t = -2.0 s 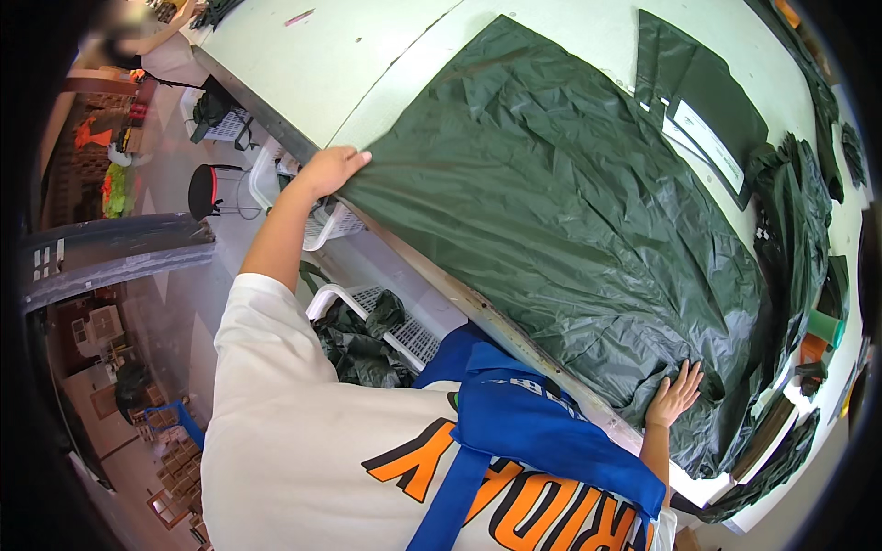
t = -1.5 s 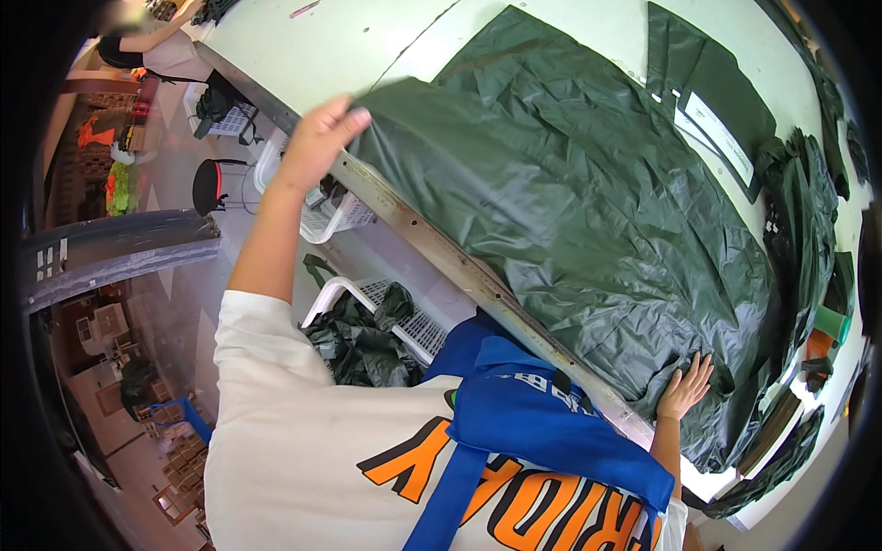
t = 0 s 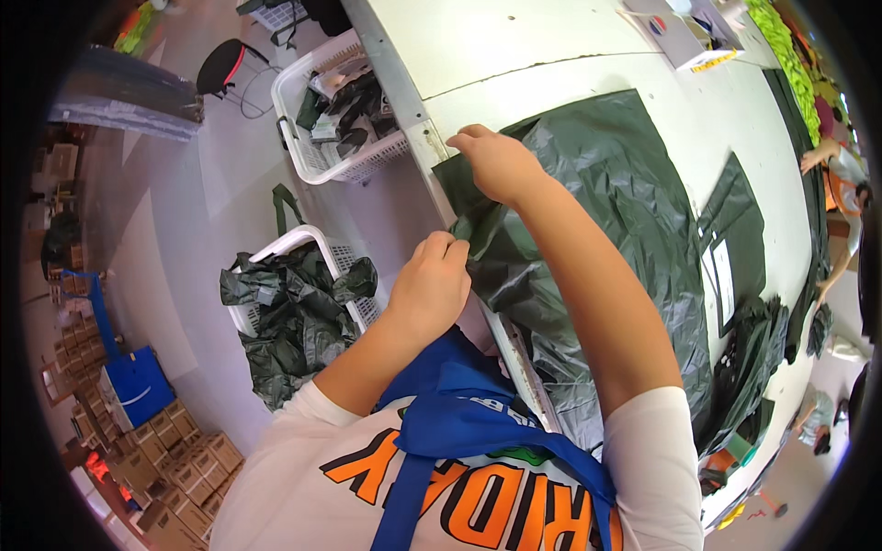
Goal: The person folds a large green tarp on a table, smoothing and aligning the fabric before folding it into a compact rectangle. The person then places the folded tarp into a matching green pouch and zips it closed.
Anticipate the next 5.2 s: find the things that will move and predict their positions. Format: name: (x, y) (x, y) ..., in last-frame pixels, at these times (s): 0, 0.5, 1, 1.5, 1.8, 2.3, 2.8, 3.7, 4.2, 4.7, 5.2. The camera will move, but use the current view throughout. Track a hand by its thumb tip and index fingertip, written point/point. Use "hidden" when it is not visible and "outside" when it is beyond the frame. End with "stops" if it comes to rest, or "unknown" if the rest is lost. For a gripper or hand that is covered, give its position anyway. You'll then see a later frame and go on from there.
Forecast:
large dark green tarp: (613, 234) (555, 250) (574, 261) (561, 240) (592, 259) (589, 281) (590, 288) (634, 352) (688, 400) (651, 408) (641, 430)
left hand: (460, 269)/(463, 248) (432, 274)/(428, 258) (437, 230)/(441, 226) (411, 154)/(424, 155) (448, 149)/(438, 152) (437, 150)/(421, 152) (440, 154)/(428, 132) (642, 240)/(658, 217) (737, 343)/(762, 355) (688, 333)/(703, 328) (680, 413)/(684, 405)
right hand: (481, 164)/(456, 146) (535, 151)/(529, 139) (626, 181)/(601, 155) (623, 247)/(636, 213) (640, 399)/(655, 392) (626, 394)/(629, 389) (624, 392)/(621, 399) (645, 390)/(670, 381) (726, 405)/(733, 407) (633, 446)/(646, 441) (638, 491)/(660, 481)

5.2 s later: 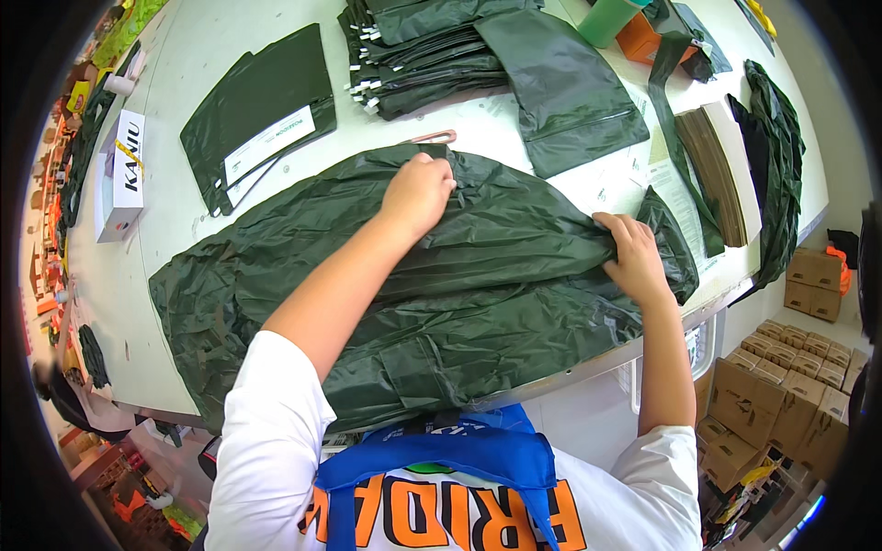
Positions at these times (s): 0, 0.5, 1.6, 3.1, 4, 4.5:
large dark green tarp: (441, 289) (457, 268) (273, 377) (328, 309) (322, 293) (287, 354)
left hand: (455, 190)/(442, 181) (457, 127)/(441, 125) (277, 363)/(251, 313) (244, 307)/(244, 295) (223, 234)/(208, 213) (202, 330)/(196, 323)
right hand: (611, 260)/(603, 218) (625, 236)/(623, 229) (322, 300)/(308, 272) (485, 155)/(488, 121) (461, 134)/(447, 108) (574, 227)/(566, 222)

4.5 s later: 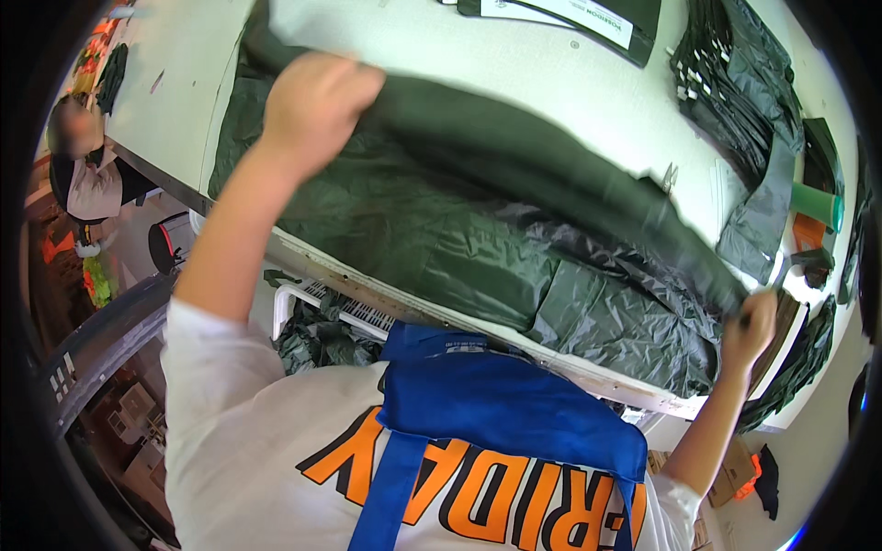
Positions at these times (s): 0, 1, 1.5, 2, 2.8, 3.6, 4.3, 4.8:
large dark green tarp: (489, 220) (577, 279) (605, 281) (607, 280) (582, 265) (466, 215) (470, 228) (493, 230)
left hand: (355, 99)/(362, 85) (425, 280)/(468, 218) (601, 354)/(640, 363) (589, 370)/(623, 352) (598, 350)/(628, 318) (292, 192)/(264, 185) (456, 249)/(463, 205) (278, 185)/(284, 178)
right hand: (739, 316)/(746, 314) (733, 331)/(736, 324) (720, 325)/(723, 315) (721, 333)/(722, 323) (680, 313)/(712, 282) (596, 301)/(622, 270) (528, 280)/(562, 250) (514, 291)/(574, 261)

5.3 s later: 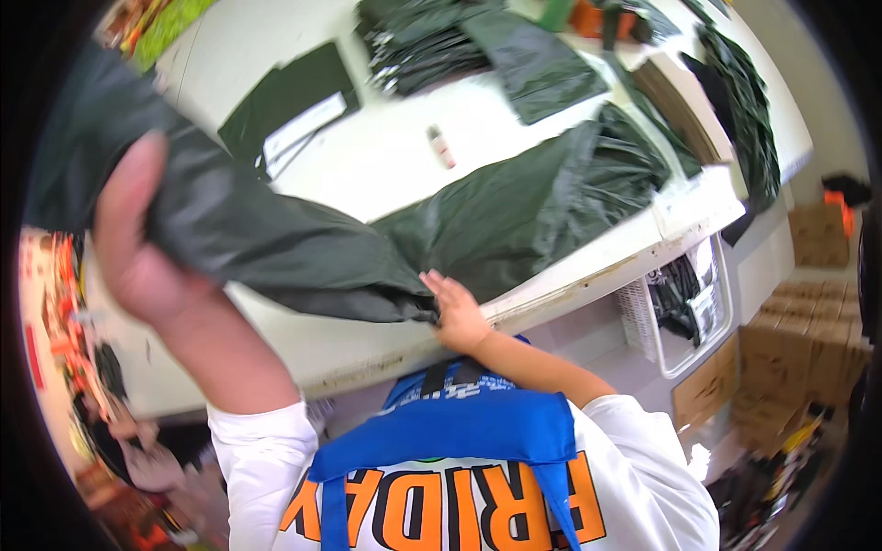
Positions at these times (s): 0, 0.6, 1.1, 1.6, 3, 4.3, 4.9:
large dark green tarp: (393, 255) (552, 178) (518, 203) (514, 192) (537, 200) (562, 175) (545, 192)
left hand: (136, 164)/(155, 115) (547, 264)/(572, 217) (416, 325)/(407, 283) (492, 244)/(495, 203) (488, 204)/(472, 159) (574, 112)/(589, 108) (555, 127)/(560, 121)
right hand: (435, 321)/(420, 286) (394, 336)/(383, 314) (555, 211)/(548, 189) (516, 219)/(516, 201) (646, 197)/(661, 203) (631, 188)/(630, 176) (612, 194)/(613, 189)

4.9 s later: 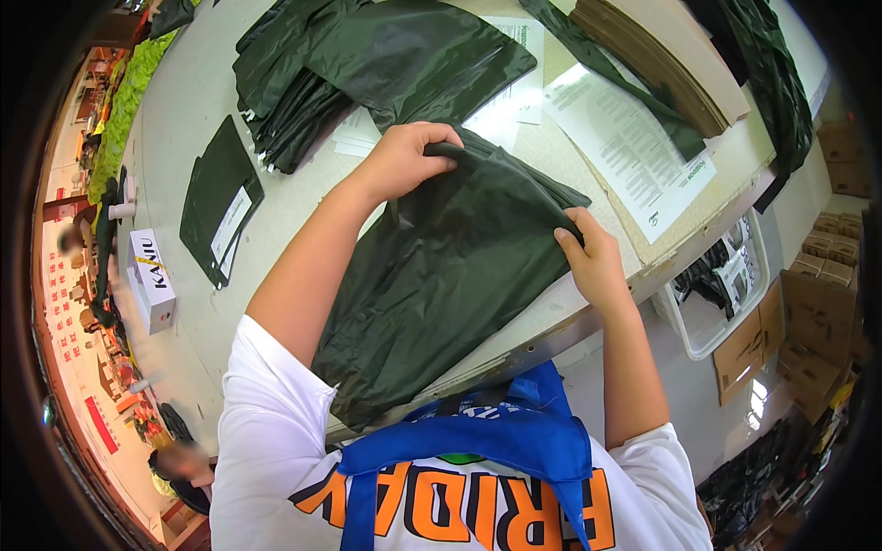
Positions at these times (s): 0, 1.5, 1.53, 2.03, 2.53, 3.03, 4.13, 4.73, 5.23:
large dark green tarp: (448, 269) (373, 305) (374, 306) (376, 298) (379, 295) (378, 295) (384, 288) (433, 295) (433, 280)
red thread snips: hidden hidden hidden (438, 195) (461, 243) (490, 229) (543, 176) (603, 166) (603, 166)
left hand: (449, 167)/(456, 154) (477, 272)/(470, 265) (472, 276)/(467, 268) (462, 264)/(443, 273) (469, 271)/(454, 277) (476, 279)/(461, 277) (475, 285)/(462, 276) (433, 268)/(458, 196) (434, 186)/(445, 158)
right hand: (557, 236)/(563, 223) (328, 227)/(331, 205) (334, 226)/(331, 208) (447, 205)/(442, 173) (476, 256)/(468, 225) (491, 249)/(491, 220) (542, 193)/(543, 183) (549, 264)/(577, 190) (567, 230)/(565, 221)

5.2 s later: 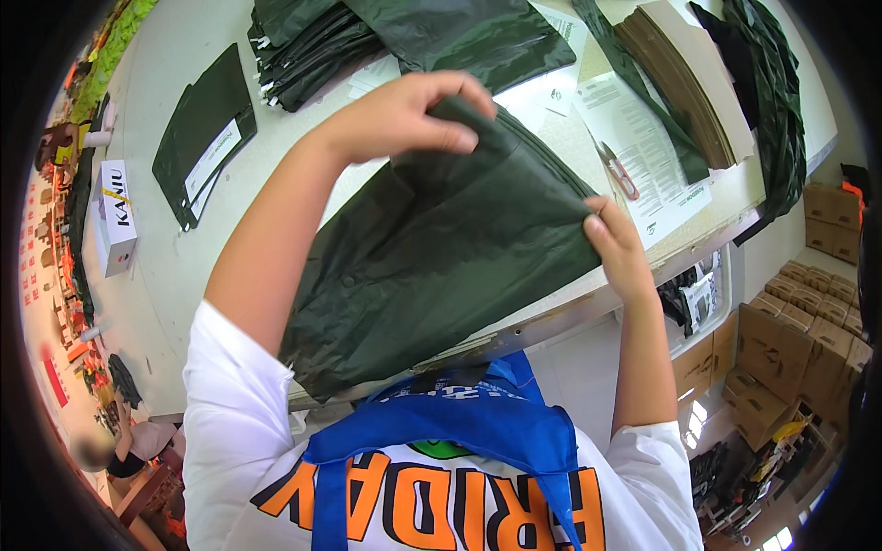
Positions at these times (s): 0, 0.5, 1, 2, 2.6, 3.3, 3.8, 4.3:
large dark green tarp: (441, 248) (431, 248) (396, 269) (389, 249) (375, 265) (460, 203) (468, 191) (416, 200)
left hand: (468, 150)/(482, 124) (451, 151)/(436, 101) (345, 385)/(308, 371) (336, 279)/(305, 250) (295, 310)/(260, 306) (475, 333)/(445, 266) (429, 298)/(400, 253) (415, 276)/(430, 256)
right hand: (580, 221)/(577, 212) (535, 158)/(554, 153) (552, 139)/(561, 142) (540, 130)/(550, 112) (485, 148)/(475, 107) (437, 204)/(413, 202) (602, 157)/(587, 161) (504, 202)/(490, 202)

